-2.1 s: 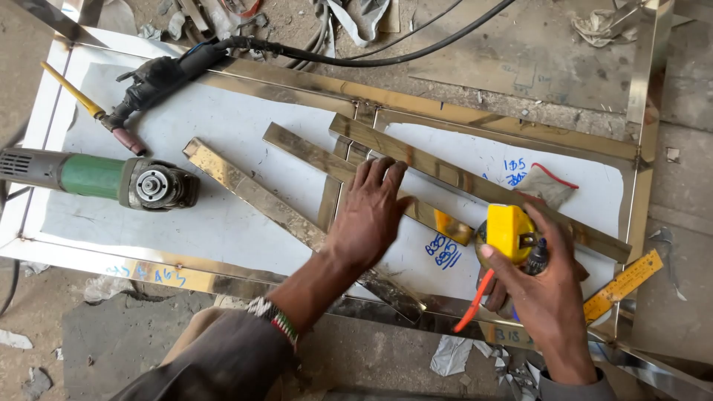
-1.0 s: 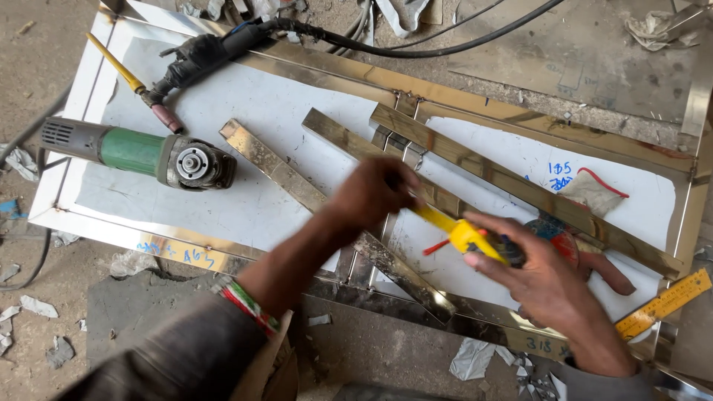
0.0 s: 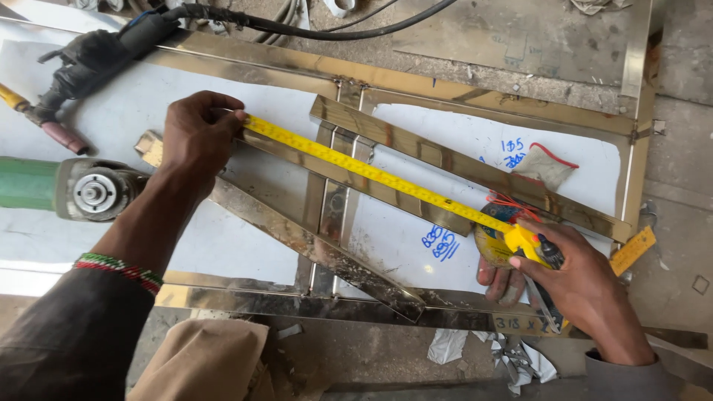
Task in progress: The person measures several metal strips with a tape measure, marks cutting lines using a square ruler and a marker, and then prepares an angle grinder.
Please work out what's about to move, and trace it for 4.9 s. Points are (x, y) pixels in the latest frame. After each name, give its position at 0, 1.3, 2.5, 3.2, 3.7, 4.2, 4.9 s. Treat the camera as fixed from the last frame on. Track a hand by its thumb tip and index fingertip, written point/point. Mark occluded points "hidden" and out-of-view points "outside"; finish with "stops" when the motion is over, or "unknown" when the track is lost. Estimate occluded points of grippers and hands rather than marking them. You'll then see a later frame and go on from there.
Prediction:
yellow tape measure: (527, 244) (527, 252) (510, 261) (503, 257) stops
marker with blue cap: (549, 253) (571, 278) (501, 246) (491, 247) stops
left hand: (245, 113)/(246, 114) (392, 179)/(388, 179) stops
right hand: (516, 258)/(519, 219) (541, 248)/(550, 234) (450, 229)/(453, 216) (453, 222)/(446, 221) (452, 221)/(447, 216) (452, 220)/(438, 228) (452, 219)/(448, 213)

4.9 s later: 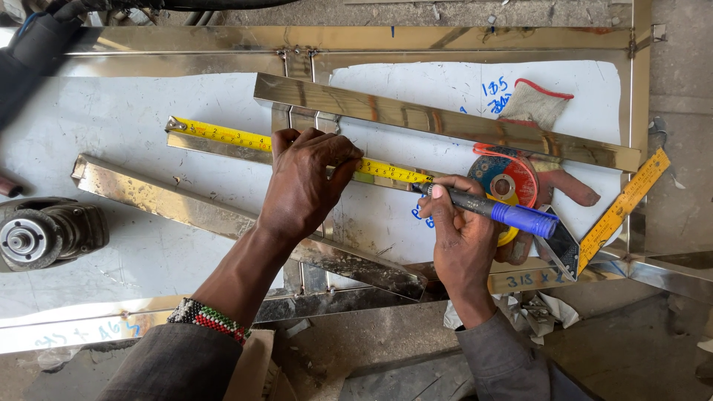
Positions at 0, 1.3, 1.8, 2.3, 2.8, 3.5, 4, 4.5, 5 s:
yellow tape measure: (504, 223) (510, 264) (602, 247) (501, 297) (432, 304) (406, 273) (501, 263) (479, 275) (461, 275)
marker with blue cap: (488, 207) (534, 244) (546, 259) (562, 278) (424, 295) (392, 236) (501, 246) (409, 306) (379, 272)
medium dirty steel tube: (247, 228) (264, 234) (68, 79) (250, 183) (261, 202) (250, 201) stops
left hand: (360, 160)/(357, 164) (318, 290)/(338, 247) outside (192, 167)/(202, 182) (189, 193)/(181, 208) (307, 215)/(305, 203) (314, 207)/(323, 208) (312, 212)/(329, 207) (300, 212)/(329, 205)
right hand: (438, 191)/(433, 184) (493, 221)/(501, 213) (624, 205)/(604, 202) (506, 246)/(493, 253) (410, 270)/(401, 255) (406, 244)/(371, 211) (482, 254)/(483, 233) (364, 291)/(361, 256) (340, 253)/(347, 237)

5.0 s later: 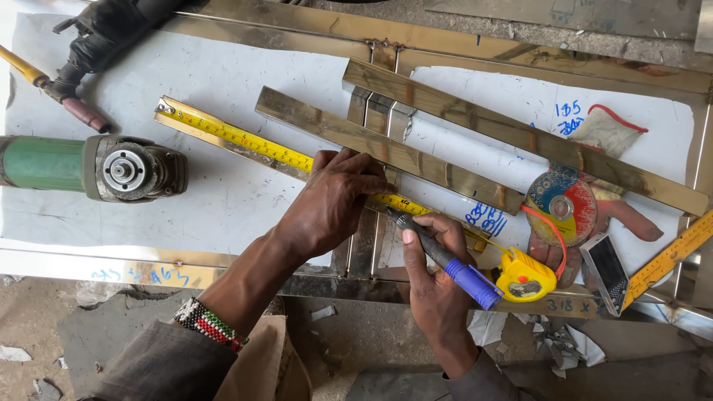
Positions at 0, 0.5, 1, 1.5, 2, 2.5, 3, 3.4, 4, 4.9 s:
yellow tape measure: (525, 277) (521, 275) (520, 275) (522, 272) (511, 273) (504, 250) (674, 238) (666, 220) (683, 122) (673, 139)
marker with blue cap: (446, 260) (445, 256) (445, 254) (465, 259) (534, 298) (520, 268) outside outside (704, 124) outside
long steel tube: (526, 137) (526, 137) (526, 137) (526, 137) (526, 137) (526, 137) (526, 137) (526, 137) (526, 137) outside
left hand: (369, 192)/(398, 190) (369, 193)/(399, 191) (364, 195)/(398, 190) (367, 191)/(396, 191) (375, 184)/(386, 187) (454, 255)/(510, 239) (482, 213)/(497, 230) (679, 206)/(595, 154) (619, 160)/(559, 140) (491, 152)/(483, 153)
right hand: (409, 235)/(416, 222) (410, 232)/(416, 220) (410, 230)/(415, 220) (428, 234)/(431, 220) (485, 293)/(544, 258) (469, 272)/(532, 236) (635, 235)/outside (640, 232)/outside (671, 143)/outside outside

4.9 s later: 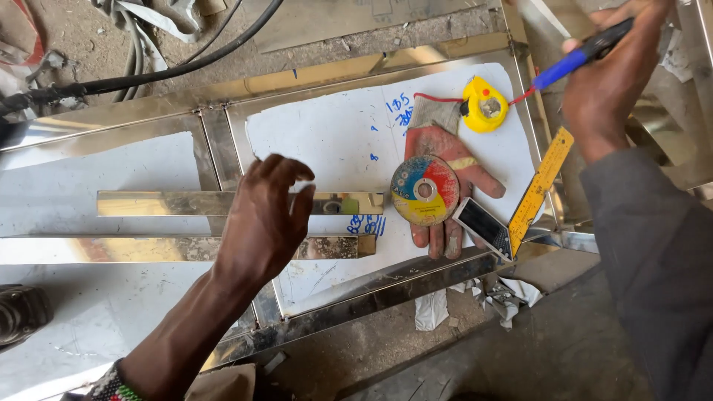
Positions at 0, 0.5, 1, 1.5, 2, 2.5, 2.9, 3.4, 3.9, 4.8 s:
marker with blue cap: (585, 53) (573, 145) (640, 172) (316, 21) (364, 85) (453, 55) (416, 67) (385, 83) (392, 92) (373, 98)
short steel tube: (239, 204) (248, 196) (259, 150) (237, 155) (250, 149) (258, 146) (259, 148) (257, 150) (256, 151) (261, 157)
long steel tube: (563, 22) (613, 48) stops
yellow square ruler: (540, 190) (542, 193) (589, 152) (310, 79) (285, 52) (289, 56) (293, 56) (293, 56) (292, 56) (292, 75)
left hand: (309, 183)/(310, 182) (283, 210)/(275, 192) (295, 150)/(275, 138) (277, 202)/(319, 142) (319, 156)/(327, 120) (309, 167)/(327, 112) (317, 166)/(331, 110) (316, 166)/(330, 112) (314, 166)/(329, 112) (307, 180)/(325, 128)
right hand: (576, 36)/outside (566, 146)/(588, 142) (632, 81)/(658, 84) (319, 16)/(324, 10) (362, 87)/(358, 72) (429, 41)/(404, 31) (376, 70)/(369, 65) (348, 85)/(342, 76) (358, 95)/(350, 88) (361, 116)/(350, 86)

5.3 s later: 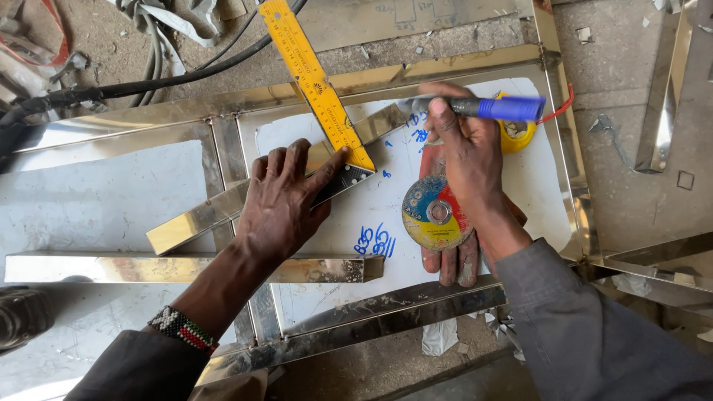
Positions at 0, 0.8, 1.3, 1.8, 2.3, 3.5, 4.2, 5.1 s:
marker with blue cap: (474, 107) (407, 135) (421, 141) (402, 114) (412, 123) (420, 150) (449, 144) (459, 160)
short steel tube: (277, 177) (273, 180) (273, 180) (271, 181) (276, 185) (277, 193) (280, 189) (282, 201)
yellow square ruler: (315, 85) (316, 87) (316, 87) (296, 98) (314, 106) (327, 102) (323, 115) (332, 120)
left hand: (321, 202)/(345, 148) (322, 202)/(346, 148) (321, 203)/(345, 149) (293, 191)/(319, 151) (305, 199)/(347, 158) (331, 215)/(363, 165) (318, 214)/(348, 169) (322, 234)/(352, 188)
right hand: (438, 105)/(424, 90) (381, 136)/(371, 122) (393, 143)/(386, 134) (390, 126)/(377, 96) (391, 145)/(387, 126) (399, 148)/(392, 133) (430, 146)/(423, 117) (438, 160)/(434, 131)

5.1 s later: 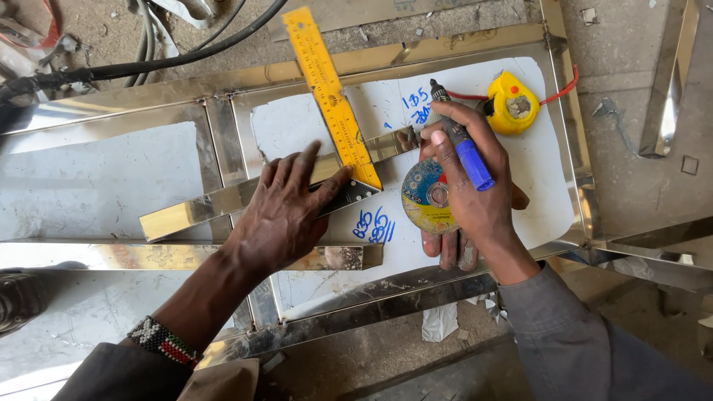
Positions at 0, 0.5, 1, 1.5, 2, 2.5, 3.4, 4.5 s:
marker with blue cap: (460, 135) (445, 149) (429, 163) (451, 174) (382, 253) (404, 137) (397, 182) (388, 165)
short steel tube: (278, 183) (275, 186) (276, 185) (275, 185) (256, 149) stops
medium dirty steel tube: (187, 257) (187, 257) (187, 257) (187, 257) (189, 256) (264, 190) (272, 188) (272, 190)
yellow square ruler: (330, 98) (336, 97) (335, 97) (332, 98) (276, 105) (287, 131) (291, 116) (288, 118)
left hand: (320, 216)/(350, 169) (322, 212)/(354, 166) (322, 214)/(352, 169) (316, 214)/(348, 170) (255, 174)/(259, 163) (248, 225)/(290, 188) (276, 226)/(301, 180) (277, 230)/(300, 182)
right hand: (439, 136)/(434, 105) (419, 149)/(411, 123) (406, 160)/(395, 139) (428, 174)/(420, 141) (355, 267)/(361, 249) (425, 170)/(388, 149) (388, 181)/(381, 167) (373, 186)/(370, 157)

